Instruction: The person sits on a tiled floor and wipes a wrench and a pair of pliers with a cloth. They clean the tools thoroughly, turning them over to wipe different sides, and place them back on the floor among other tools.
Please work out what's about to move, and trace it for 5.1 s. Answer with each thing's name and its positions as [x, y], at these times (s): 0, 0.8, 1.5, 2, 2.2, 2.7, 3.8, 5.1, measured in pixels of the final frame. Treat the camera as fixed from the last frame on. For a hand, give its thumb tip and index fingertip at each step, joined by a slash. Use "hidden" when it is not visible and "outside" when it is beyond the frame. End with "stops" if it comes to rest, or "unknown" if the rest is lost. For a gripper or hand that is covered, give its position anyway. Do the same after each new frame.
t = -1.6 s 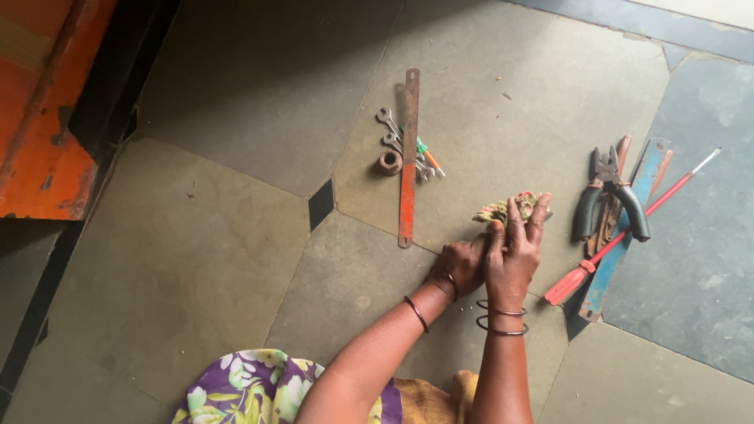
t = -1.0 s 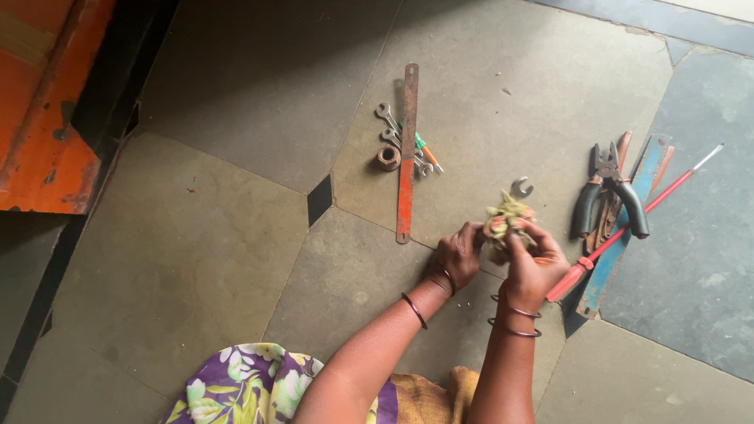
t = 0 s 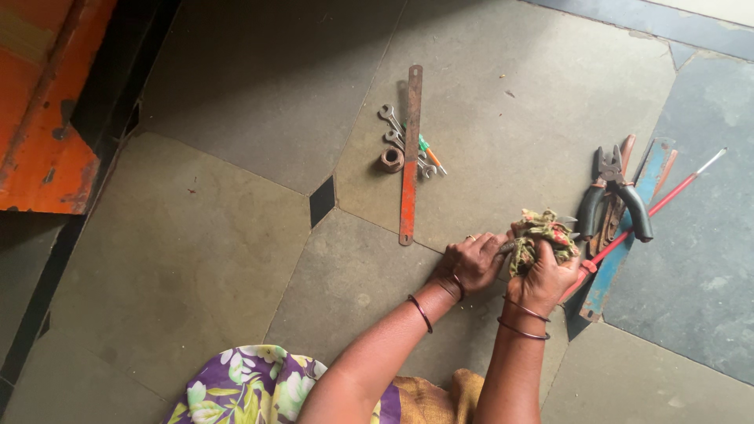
green floral cloth: [542, 238] [517, 210] [547, 234] [544, 231] [501, 225] [515, 232] [578, 254] [562, 251]
large silver open-ended wrench: [527, 238] [503, 223] [518, 244] [504, 218] [492, 222] [503, 226] [521, 228] [523, 249]
left hand: [498, 252]/[504, 234] [495, 243]/[486, 243] [510, 255]/[485, 258] [494, 240]/[485, 241] [493, 247]/[489, 233] [499, 251]/[496, 228] [488, 235]/[485, 232] [498, 260]/[497, 250]
right hand: [538, 232]/[552, 225] [514, 222]/[547, 199] [545, 238]/[563, 223] [554, 228]/[549, 217] [501, 231]/[499, 214] [509, 231]/[522, 210] [583, 245]/[608, 237] [579, 239]/[587, 230]

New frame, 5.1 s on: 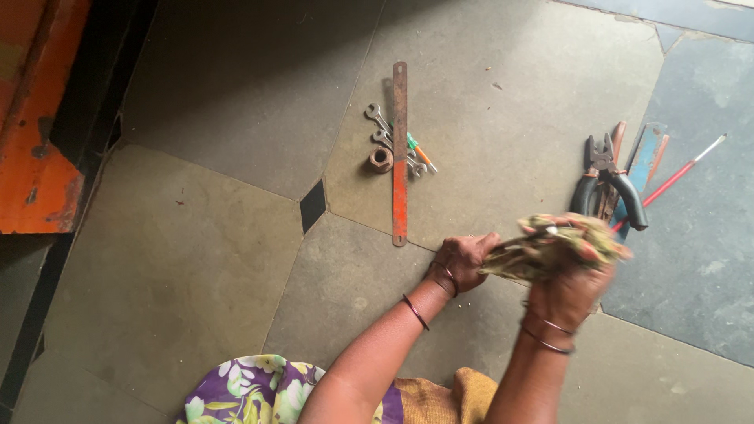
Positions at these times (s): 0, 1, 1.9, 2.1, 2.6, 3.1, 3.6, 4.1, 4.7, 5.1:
green floral cloth: [556, 245] [546, 237] [550, 240] [585, 251] [489, 204] [496, 218] [579, 239] [556, 226] [546, 240] [543, 232]
large silver open-ended wrench: [518, 243] hidden hidden [520, 239] [501, 203] [502, 200] [524, 229] [505, 220] [486, 210] [472, 202]
left hand: [494, 254]/[492, 245] [505, 247]/[498, 236] [499, 243]/[482, 253] [499, 239]/[475, 246] [479, 227]/[475, 221] [476, 228]/[479, 216] [487, 238]/[498, 229] [483, 234]/[490, 227] [488, 248]/[497, 239] [476, 227]/[477, 218]
right hand: [574, 232]/[581, 222] [543, 226]/[572, 216] [559, 229]/[582, 217] [638, 254]/[616, 237] [499, 222]/[520, 185] [497, 220]/[504, 206] [605, 232]/[619, 221] [565, 232]/[576, 214] [570, 232]/[586, 232] [565, 227]/[583, 219]

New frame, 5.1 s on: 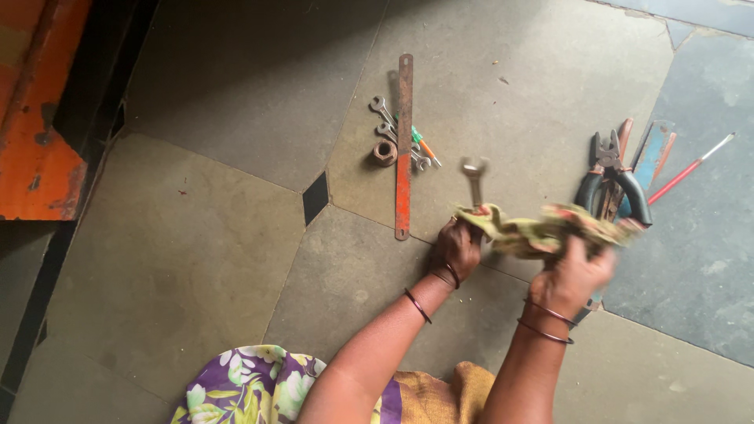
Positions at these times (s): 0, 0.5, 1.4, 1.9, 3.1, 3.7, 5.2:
green floral cloth: [548, 231] [487, 232] [521, 236] [533, 246] [540, 221] [531, 218] [575, 232]
large silver open-ended wrench: [476, 200] [463, 200] [490, 198] hidden [534, 221] [519, 217] [527, 234]
left hand: [479, 225]/[481, 215] [481, 219]/[478, 200] [494, 227]/[486, 209] [501, 232]/[496, 221] [503, 235]/[498, 229] [497, 233]/[493, 227] [500, 237]/[501, 232]
right hand: [570, 227]/[588, 219] [482, 242]/[485, 216] [537, 246]/[533, 218] [536, 244]/[550, 232] [535, 229]/[545, 217] [522, 230]/[528, 217] [573, 233]/[599, 226]

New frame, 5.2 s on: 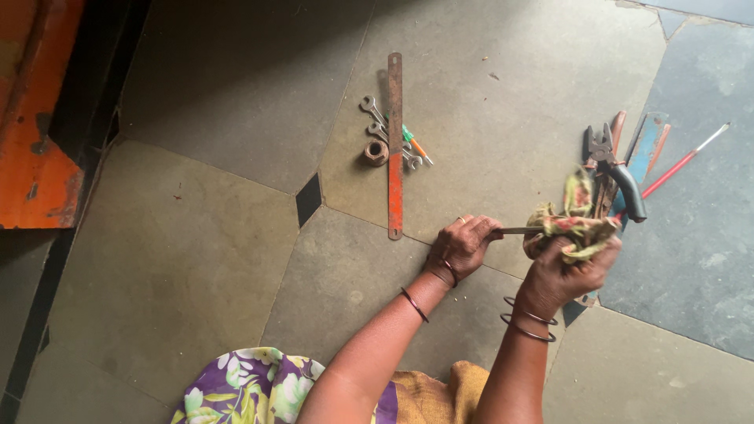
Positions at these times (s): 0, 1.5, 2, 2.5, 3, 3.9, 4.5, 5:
green floral cloth: [569, 226] [518, 239] [519, 233] [522, 224] [579, 213] [602, 228] [510, 217] [522, 215]
large silver open-ended wrench: [522, 230] [532, 244] [535, 240] [540, 222] [522, 210] [527, 238] [394, 125] [391, 134]
left hand: [496, 233]/[496, 228] [499, 237]/[491, 227] [493, 239]/[496, 224] [504, 239]/[501, 233] [496, 230]/[488, 229] [500, 249]/[474, 251] [397, 152]/[405, 161] [404, 176]/[388, 165]
right hand: [567, 228]/[593, 220] [509, 256]/[508, 234] [507, 258]/[506, 230] [520, 226]/[517, 219] [573, 220]/[590, 204] [591, 237]/[619, 225] [501, 233]/[508, 204] [506, 224]/[526, 200]

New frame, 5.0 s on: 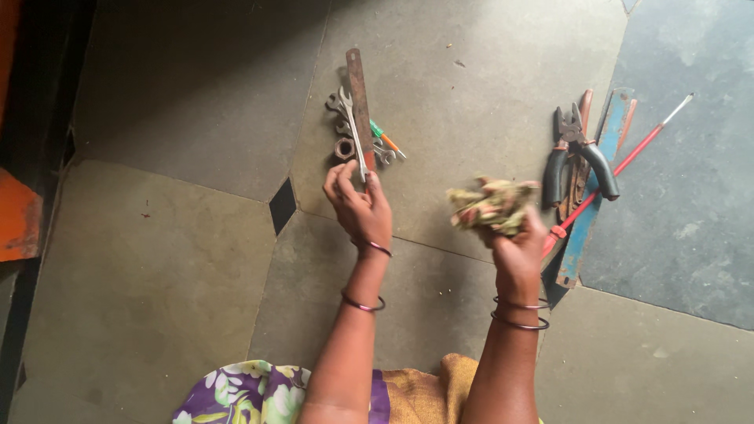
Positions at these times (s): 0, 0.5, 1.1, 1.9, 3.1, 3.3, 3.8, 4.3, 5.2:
green floral cloth: [492, 206] [618, 235] [607, 229] [514, 197] [500, 185] [499, 191] [470, 193] [483, 197] [497, 193]
black-handled pliers: [573, 146] [573, 146] [571, 152] [476, 188] [474, 206] [471, 210] hidden hidden [475, 206]
left hand: [371, 176]/[354, 166] [575, 187]/[545, 159] [563, 186]/[533, 171] [461, 206]/[452, 196] [469, 218]/[456, 200] [469, 219]/[457, 199] [460, 215]/[451, 203] [462, 215]/[456, 197] [457, 208]/[460, 187]
right hand: [477, 217]/[495, 190] [611, 233]/[645, 222] [604, 227]/[643, 222] [503, 211]/[539, 177] [499, 216]/[512, 165] [498, 213]/[516, 170] [471, 216]/[471, 192] [479, 218]/[483, 203] [484, 212]/[494, 213]

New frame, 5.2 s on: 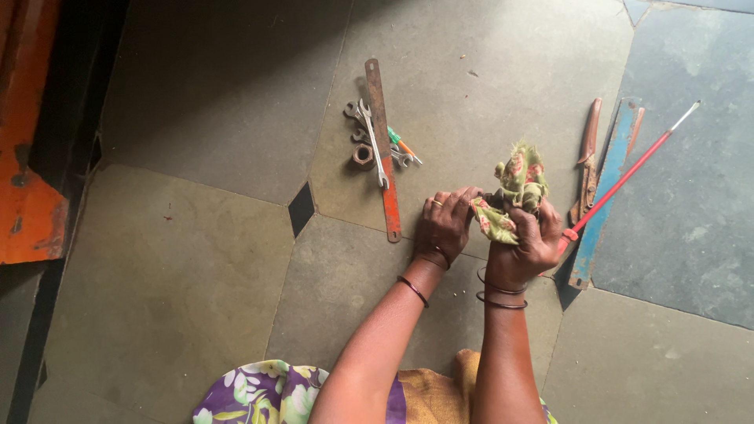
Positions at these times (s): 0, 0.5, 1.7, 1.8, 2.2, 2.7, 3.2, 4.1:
green floral cloth: [514, 192] [532, 206] [644, 225] [571, 199] [525, 189] [532, 194] [586, 209] [522, 198]
right hand: [501, 210]/[511, 210] [528, 210]/[546, 210] [616, 225]/[630, 217] [556, 211]/[555, 190] [510, 201]/[529, 190] [525, 195]/[541, 183] [584, 215]/[607, 192] [511, 213]/[529, 187]

